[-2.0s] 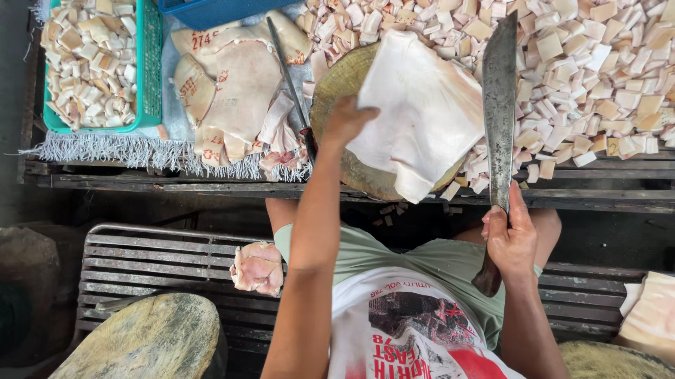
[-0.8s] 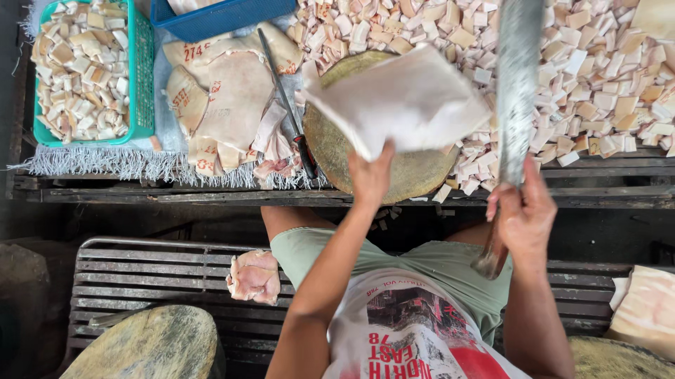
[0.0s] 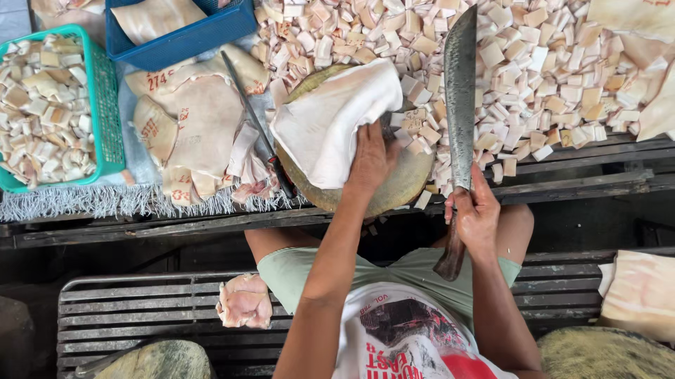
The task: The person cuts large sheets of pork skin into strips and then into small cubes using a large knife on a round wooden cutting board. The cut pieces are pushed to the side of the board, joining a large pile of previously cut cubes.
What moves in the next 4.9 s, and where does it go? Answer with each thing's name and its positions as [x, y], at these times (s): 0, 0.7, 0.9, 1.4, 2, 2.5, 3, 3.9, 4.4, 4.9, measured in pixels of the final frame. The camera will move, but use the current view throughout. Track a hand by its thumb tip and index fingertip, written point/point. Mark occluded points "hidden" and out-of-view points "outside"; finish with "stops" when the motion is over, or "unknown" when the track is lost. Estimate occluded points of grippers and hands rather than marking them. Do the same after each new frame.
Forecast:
large knife: [460, 132] [546, 28] outside [527, 85] [395, 176] [503, 148] [416, 192] [519, 156] [391, 182] [356, 161]
large pork skin sheet: [335, 118] [349, 115] [349, 115] [374, 124] [355, 133] [357, 132] [355, 127] [357, 151] [369, 146] [367, 155]
left hand: [405, 143]/[379, 115] [496, 99]/[502, 13] [540, 53]/outside [368, 143]/[321, 132] [371, 208]/[363, 182] [359, 200]/[358, 184] [340, 174]/[336, 162] [343, 216]/[337, 211] [320, 211]/[321, 201] [319, 229]/[321, 215]
right hand: [460, 193]/[474, 162] [514, 97]/[539, 66] [565, 56]/[603, 19] [514, 157]/[535, 121] [438, 246]/[433, 216] [456, 245]/[464, 230] [464, 261]/[458, 229] [477, 243]/[507, 230] [434, 251]/[428, 222] [402, 221]/[391, 192]

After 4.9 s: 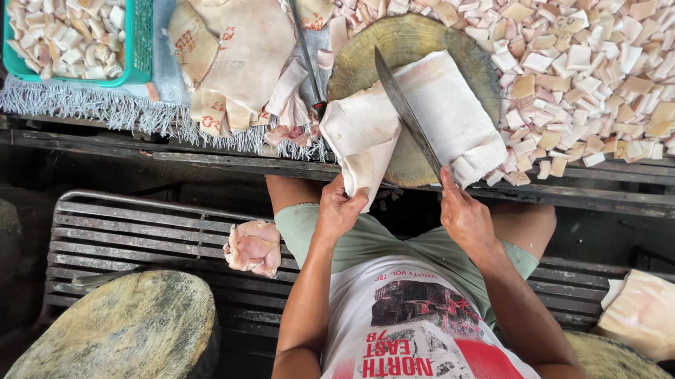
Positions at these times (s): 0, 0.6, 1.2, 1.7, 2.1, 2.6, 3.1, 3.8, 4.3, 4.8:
large knife: [413, 124] [404, 136] [563, 93] [424, 150] [482, 98] [424, 108] [269, 46] [519, 79] [515, 109] [486, 131]
large pork skin sheet: [422, 121] [416, 128] [425, 122] [447, 122] [447, 122] [447, 122] [447, 122] [452, 114] [399, 114] [407, 112]
folded pork skin piece: hidden hidden hidden [326, 103] [339, 98] [357, 114] [247, 49] [282, 81] stops
left hand: [364, 189]/[368, 175] [340, 171]/[341, 154] [334, 174]/[335, 161] [306, 99]/[303, 78] [356, 101]/[354, 79] [353, 97]/[355, 76] [254, 39]/[247, 42] [438, 86]/[416, 66] [378, 101]/[368, 90] [410, 106]/[401, 93]
right hand: [447, 198]/[446, 164] [438, 203]/[440, 168] [487, 206]/[515, 185] [453, 222]/[457, 191] [480, 205]/[505, 177] [442, 183]/[453, 145] [300, 102]/[294, 60] [498, 143]/[527, 109] [505, 177]/[526, 147] [492, 191]/[506, 161]

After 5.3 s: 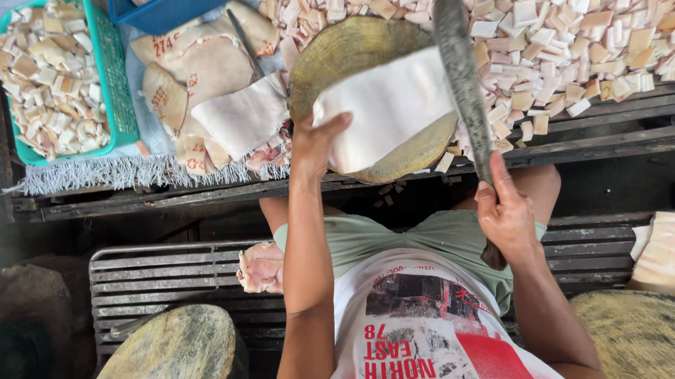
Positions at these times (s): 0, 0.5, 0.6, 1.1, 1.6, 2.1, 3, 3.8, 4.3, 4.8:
large knife: [468, 105] [396, 135] [392, 139] [409, 151] [504, 86] [429, 106] [453, 107] [606, 145] [417, 117] [408, 94]
large pork skin sheet: [385, 107] [313, 132] [331, 125] [333, 110] [417, 95] [388, 135] [382, 137] [385, 139] [379, 145] [374, 143]
left hand: [349, 116]/[343, 104] [304, 123]/[291, 106] [317, 112]/[309, 95] [317, 100]/[306, 82] [381, 102]/[377, 86] [350, 144]/[348, 137] [348, 148]/[345, 139] [348, 151]/[345, 144] stops
right hand: [485, 188]/[498, 151] [438, 200]/[432, 164] [436, 197]/[428, 161] [442, 199]/[433, 163] [508, 161]/[517, 129] [465, 189]/[464, 155] [486, 189]/[488, 152] [518, 195]/[560, 188] [456, 202]/[455, 170] [459, 200]/[463, 175]

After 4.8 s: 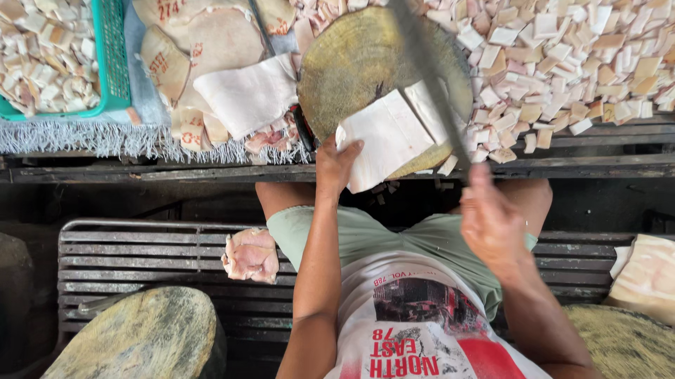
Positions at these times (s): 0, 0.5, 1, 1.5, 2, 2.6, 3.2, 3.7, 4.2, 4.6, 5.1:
large knife: [435, 89] [404, 138] [420, 120] [395, 135] [413, 106] [404, 137] [403, 123] [541, 102] [396, 112] [405, 130] [377, 131]
large pork skin sheet: [385, 139] [377, 153] [369, 162] [377, 145] [377, 144] [363, 153] [380, 151] [380, 151] [385, 150] [370, 143] [364, 140]
left hand: [360, 144]/[354, 136] [359, 150]/[357, 145] [352, 163]/[348, 154] [366, 151]/[340, 131] [362, 155]/[334, 134] [356, 157]/[348, 136] [356, 144]/[344, 126] [350, 146]/[341, 131] [376, 147]/[369, 131] [362, 137]/[353, 123] [345, 133]/[338, 117]
right hand: [472, 200]/[482, 175] [443, 213]/[440, 176] [450, 196]/[454, 165] [435, 210]/[433, 177] [453, 209]/[459, 184] [445, 209]/[442, 178] [442, 209]/[441, 177] [481, 205]/[508, 194] [433, 190]/[431, 155] [444, 202]/[442, 169] [425, 203]/[417, 170]

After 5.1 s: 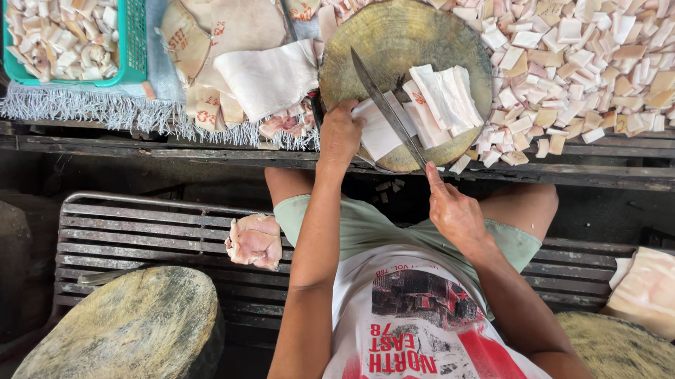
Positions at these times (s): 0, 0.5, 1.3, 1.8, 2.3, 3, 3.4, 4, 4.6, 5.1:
large knife: [393, 118] [403, 130] [421, 140] [421, 122] [507, 108] [502, 99] [501, 74] [451, 58] [536, 66] [509, 114]
large pork skin sheet: [380, 126] [380, 130] [381, 140] [396, 140] hidden hidden hidden hidden hidden hidden
bunch of pork skin strips: [443, 102] [443, 102] [443, 102] [443, 102] [449, 99] [473, 95] [470, 86] [387, 1] [388, 16] [411, 27]
left hand: [361, 118]/[355, 101] [360, 114]/[360, 100] [346, 144]/[332, 125] [379, 169]/[387, 133] [400, 128]/[454, 99] [421, 114]/[483, 77] [439, 91]/[464, 78] [382, 64]/outside [372, 57]/[375, 39] [444, 138]/[444, 120]
right hand: [436, 194]/[431, 159] [445, 209]/[443, 172] [443, 203]/[450, 174] [436, 187]/[445, 154] [488, 171]/[513, 142] [490, 153]/[512, 126] [485, 125]/[507, 97] [441, 113]/[464, 79] [539, 140]/[553, 105] [504, 191]/[526, 160]

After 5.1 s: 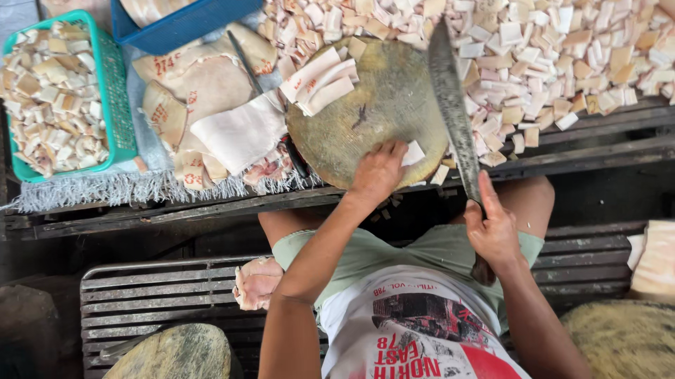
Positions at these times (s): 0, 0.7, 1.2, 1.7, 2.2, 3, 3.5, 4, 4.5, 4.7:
large knife: [459, 132] [414, 149] [449, 123] [462, 124] [448, 133] [445, 145] [446, 138] [457, 133] [478, 110] [435, 133]
pork skin strip: [407, 155] [405, 164] [401, 169] [399, 170] [396, 173] hidden hidden hidden hidden hidden
pork skin strip: hidden hidden hidden hidden hidden hidden [322, 86] [410, 160] [405, 158] [400, 160]
left hand: [404, 163]/[400, 147] [392, 185]/[388, 158] [387, 189]/[383, 175] [391, 184]/[386, 176] [392, 189]/[386, 175] [332, 110]/[318, 82] [310, 98]/[311, 83] [396, 177]/[393, 155] [384, 181]/[382, 155] [386, 182]/[381, 157]
right hand: [471, 204]/[484, 172] [464, 222]/[462, 193] [469, 226]/[466, 194] [476, 225]/[485, 202] [472, 235]/[479, 210] [484, 215]/[480, 181] [483, 204]/[483, 173] [486, 212]/[489, 178] [492, 210]/[503, 185] [480, 218]/[479, 184]

